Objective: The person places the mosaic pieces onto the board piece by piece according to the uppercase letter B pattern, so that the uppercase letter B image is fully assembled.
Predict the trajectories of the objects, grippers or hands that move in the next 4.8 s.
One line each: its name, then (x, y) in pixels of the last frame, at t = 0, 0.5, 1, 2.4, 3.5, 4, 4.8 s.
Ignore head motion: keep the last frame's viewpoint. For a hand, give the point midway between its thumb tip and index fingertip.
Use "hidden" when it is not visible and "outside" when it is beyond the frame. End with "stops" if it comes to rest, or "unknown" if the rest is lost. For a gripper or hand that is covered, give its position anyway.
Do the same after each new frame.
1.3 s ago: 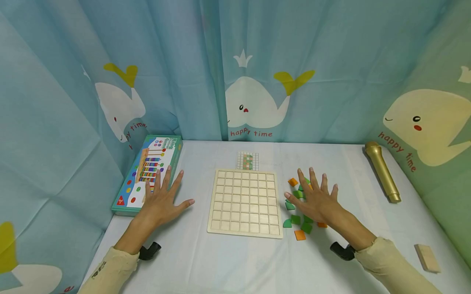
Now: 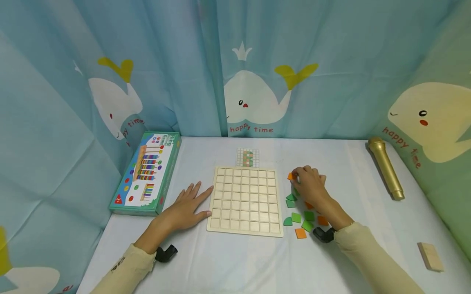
orange square tile: (291, 176) (286, 173) (250, 175) (237, 180) stops
green square tile: (306, 178) (306, 178) (306, 178) (306, 178) (299, 173) (294, 171) (246, 179)
right hand: (301, 178) (296, 173) (260, 176) (266, 176) (307, 173) (302, 170) (255, 180)

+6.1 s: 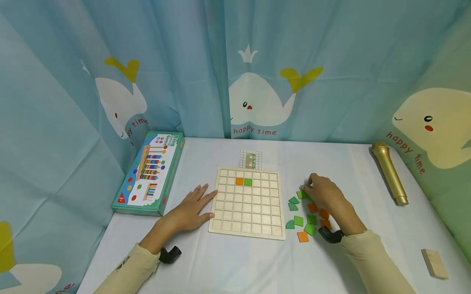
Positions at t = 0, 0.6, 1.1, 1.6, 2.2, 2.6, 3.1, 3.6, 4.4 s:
teal quarter-circle tile: (303, 188) (297, 179) (295, 178) (281, 177) (257, 182) stops
right hand: (314, 187) (306, 180) (304, 180) (291, 177) (265, 183) (265, 184) (294, 183) (319, 196) (318, 193)

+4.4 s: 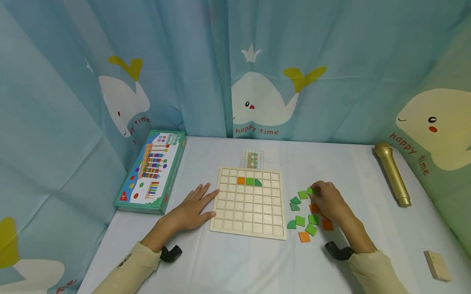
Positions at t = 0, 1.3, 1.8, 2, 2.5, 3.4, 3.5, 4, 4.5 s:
green square tile: (310, 191) (240, 189) stops
orange square tile: (319, 187) (319, 187) (319, 187) (319, 187) (317, 186) (314, 185) (312, 185) (273, 188) (257, 192)
right hand: (320, 193) (251, 192) (252, 191) (268, 183) (326, 178) (324, 185) (321, 185) (284, 187) (267, 193)

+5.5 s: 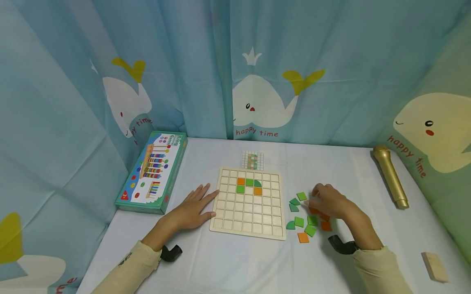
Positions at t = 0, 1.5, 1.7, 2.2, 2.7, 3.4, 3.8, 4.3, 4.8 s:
orange square tile: (313, 210) (309, 188) (303, 183) (251, 192) (239, 198) stops
right hand: (317, 201) (318, 189) (312, 184) (262, 192) (249, 201) (291, 188) (312, 198) (307, 190) (306, 189)

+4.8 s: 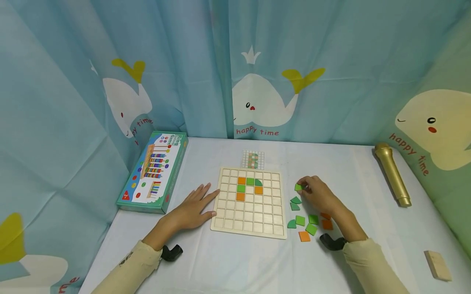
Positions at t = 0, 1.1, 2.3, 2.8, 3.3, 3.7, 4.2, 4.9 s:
green square tile: (298, 188) (249, 198) stops
teal quarter-circle tile: (296, 200) (296, 200) (296, 201) (290, 196) (295, 193) (294, 194) (275, 194) (257, 197)
right hand: (307, 188) (259, 199) (306, 198) (301, 195) (301, 196) (301, 196) (283, 196) (266, 201)

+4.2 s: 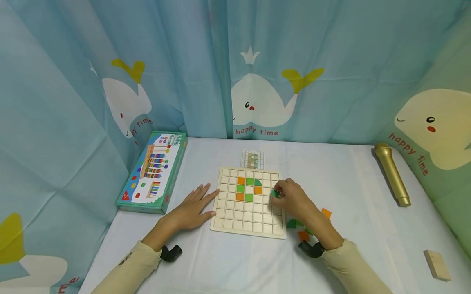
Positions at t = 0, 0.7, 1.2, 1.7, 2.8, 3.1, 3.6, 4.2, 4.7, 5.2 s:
teal quarter-circle tile: (274, 194) (257, 197) stops
green square tile: (313, 219) (313, 219) (313, 219) (313, 219) (307, 202) (305, 200) (277, 192) (242, 205) stops
right hand: (283, 196) (266, 201) (269, 199) (311, 206) (316, 205) (315, 202) (287, 194) (251, 207) (249, 210) (285, 203)

